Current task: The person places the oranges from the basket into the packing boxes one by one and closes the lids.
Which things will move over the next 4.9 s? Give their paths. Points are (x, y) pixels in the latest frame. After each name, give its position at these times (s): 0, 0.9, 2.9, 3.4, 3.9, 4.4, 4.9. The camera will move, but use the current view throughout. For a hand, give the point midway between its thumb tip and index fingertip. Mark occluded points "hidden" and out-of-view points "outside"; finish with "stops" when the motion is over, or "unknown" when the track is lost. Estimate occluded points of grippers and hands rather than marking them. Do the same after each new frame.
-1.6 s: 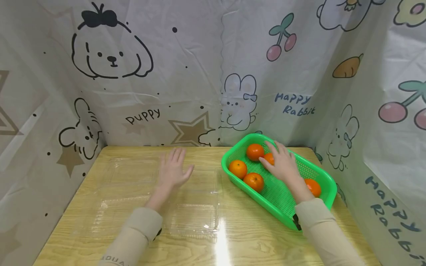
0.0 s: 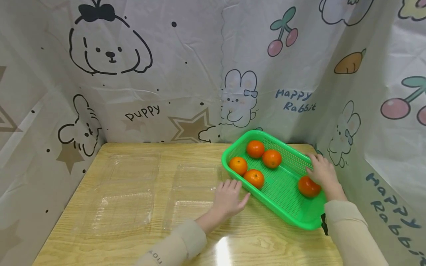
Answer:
green plastic basket: (278, 179) (278, 179) (278, 185) (280, 186) stops
left hand: (239, 188) (249, 193) (247, 193) (245, 190) (245, 188) (244, 186) (241, 181)
right hand: (299, 159) (306, 166) (311, 174) (314, 180) (315, 186) (317, 190) (316, 193)

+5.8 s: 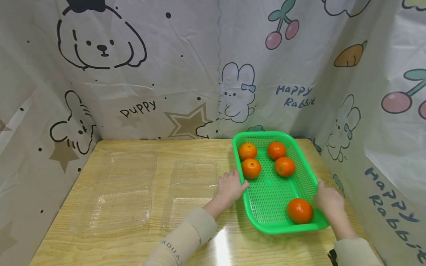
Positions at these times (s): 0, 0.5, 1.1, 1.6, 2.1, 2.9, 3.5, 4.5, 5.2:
left hand: (236, 176) (237, 176) (236, 174) (235, 174) (233, 174) (201, 178) (178, 187) (166, 198) (166, 198)
right hand: (311, 188) (310, 188) (308, 190) (309, 190) (310, 191) (305, 179) (288, 164) (262, 156) (250, 159)

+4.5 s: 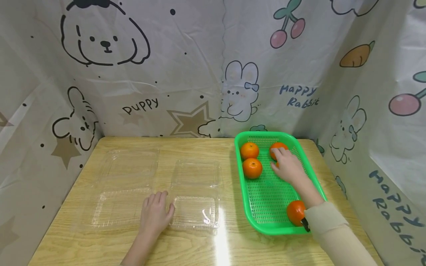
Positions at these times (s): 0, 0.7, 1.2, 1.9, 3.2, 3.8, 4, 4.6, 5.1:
orange: (252, 168) (252, 168) (252, 168) (250, 167) (252, 165) (253, 156) (251, 154) (240, 154) (226, 158)
clear plastic clamshell box: (194, 194) (195, 194) (198, 191) (200, 186) stops
right hand: (265, 156) (253, 159) (245, 163) (241, 165) (243, 163) (245, 154) (243, 153) (232, 154) (218, 158)

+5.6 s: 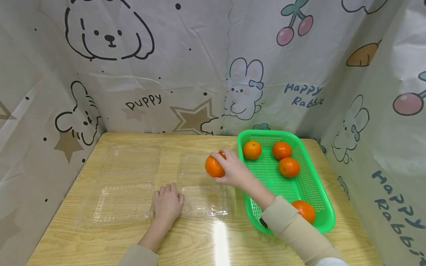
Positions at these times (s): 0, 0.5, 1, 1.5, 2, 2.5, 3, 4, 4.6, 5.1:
orange: (216, 166) (207, 171) (200, 174) (194, 179) (192, 186) (190, 191) stops
right hand: (208, 166) (201, 171) (193, 175) (188, 179) (186, 185) (184, 188) (182, 190) (182, 191) (183, 191) (184, 184)

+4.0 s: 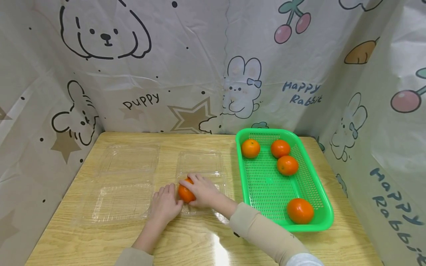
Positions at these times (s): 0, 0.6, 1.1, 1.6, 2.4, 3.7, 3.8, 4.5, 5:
right hand: (181, 191) (182, 191) (182, 183) (191, 173) (213, 167) (254, 170) (257, 171) (274, 182) (278, 191)

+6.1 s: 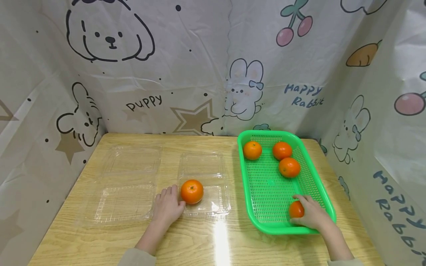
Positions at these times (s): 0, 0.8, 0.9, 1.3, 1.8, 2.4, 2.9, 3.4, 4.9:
orange: (301, 212) (300, 212) (300, 211) (300, 211) (298, 203) (292, 193) (286, 185) (275, 179) (241, 178)
right hand: (283, 206) (285, 209) (285, 209) (285, 208) (285, 199) (280, 188) (275, 181) (265, 175) (231, 176)

